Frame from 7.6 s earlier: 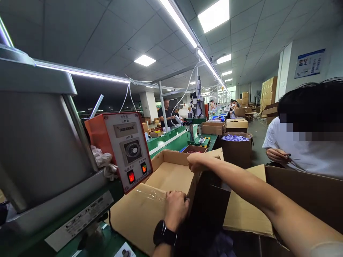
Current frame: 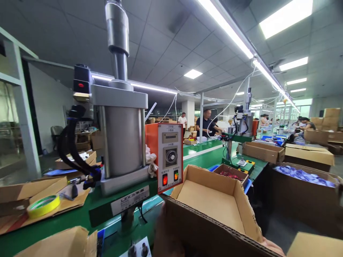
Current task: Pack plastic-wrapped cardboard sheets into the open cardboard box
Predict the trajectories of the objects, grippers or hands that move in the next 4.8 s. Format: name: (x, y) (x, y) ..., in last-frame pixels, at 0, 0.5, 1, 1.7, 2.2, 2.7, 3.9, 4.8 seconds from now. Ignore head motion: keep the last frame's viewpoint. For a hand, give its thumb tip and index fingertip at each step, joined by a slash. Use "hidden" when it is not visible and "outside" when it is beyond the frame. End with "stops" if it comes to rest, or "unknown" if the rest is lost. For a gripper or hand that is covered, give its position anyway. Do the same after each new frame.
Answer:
shallow open cardboard box: hidden (230, 215) (201, 192) (199, 194) (197, 193) (193, 194) (191, 185) (190, 181)
taped cardboard flap piece: hidden hidden hidden (249, 201) (243, 192) hidden (240, 185) (238, 201)

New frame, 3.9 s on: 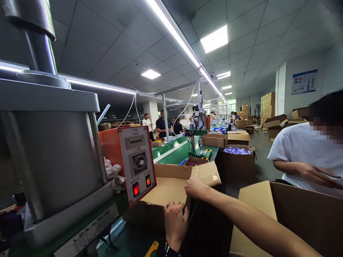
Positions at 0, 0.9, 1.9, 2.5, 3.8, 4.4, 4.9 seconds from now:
taped cardboard flap piece: (206, 175) (207, 189) (207, 192) (209, 196) (210, 184) (213, 194) (211, 188)
left hand: (184, 207)/(187, 214) (191, 194)/(187, 196) (193, 197)/(189, 198) (193, 194)/(189, 194) stops
right hand: (188, 195)/(188, 190) (197, 192)/(190, 188) (194, 180)/(194, 178) (202, 190)/(196, 180) (202, 193)/(189, 177) (202, 192)/(196, 175) (202, 194)/(191, 178)

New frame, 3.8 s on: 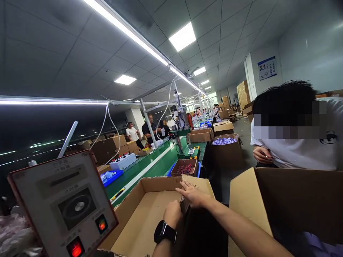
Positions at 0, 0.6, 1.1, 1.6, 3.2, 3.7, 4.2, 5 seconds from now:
shallow open cardboard box: (147, 218) (152, 213) (148, 217) (145, 213) (150, 218) (151, 222) stops
taped cardboard flap piece: (199, 191) (203, 202) (201, 195) (200, 206) (206, 207) hidden hidden (202, 215)
left hand: (186, 211)/(181, 209) (184, 212)/(180, 213) (184, 210)/(180, 210) (176, 218)/(177, 219) (185, 217)/(180, 216) (185, 216)/(180, 216) (183, 215)/(179, 216) (182, 215)/(178, 216)
right hand: (193, 204)/(176, 190) (192, 203)/(183, 185) (193, 206)/(178, 189) (186, 185)/(187, 185) (187, 189)/(186, 189) unknown

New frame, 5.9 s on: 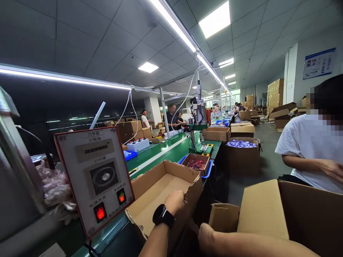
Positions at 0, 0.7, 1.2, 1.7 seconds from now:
shallow open cardboard box: (163, 200) (164, 196) (162, 223) outside
left hand: (188, 202)/(183, 202) (190, 194)/(186, 194) (194, 223)/(196, 210) unknown

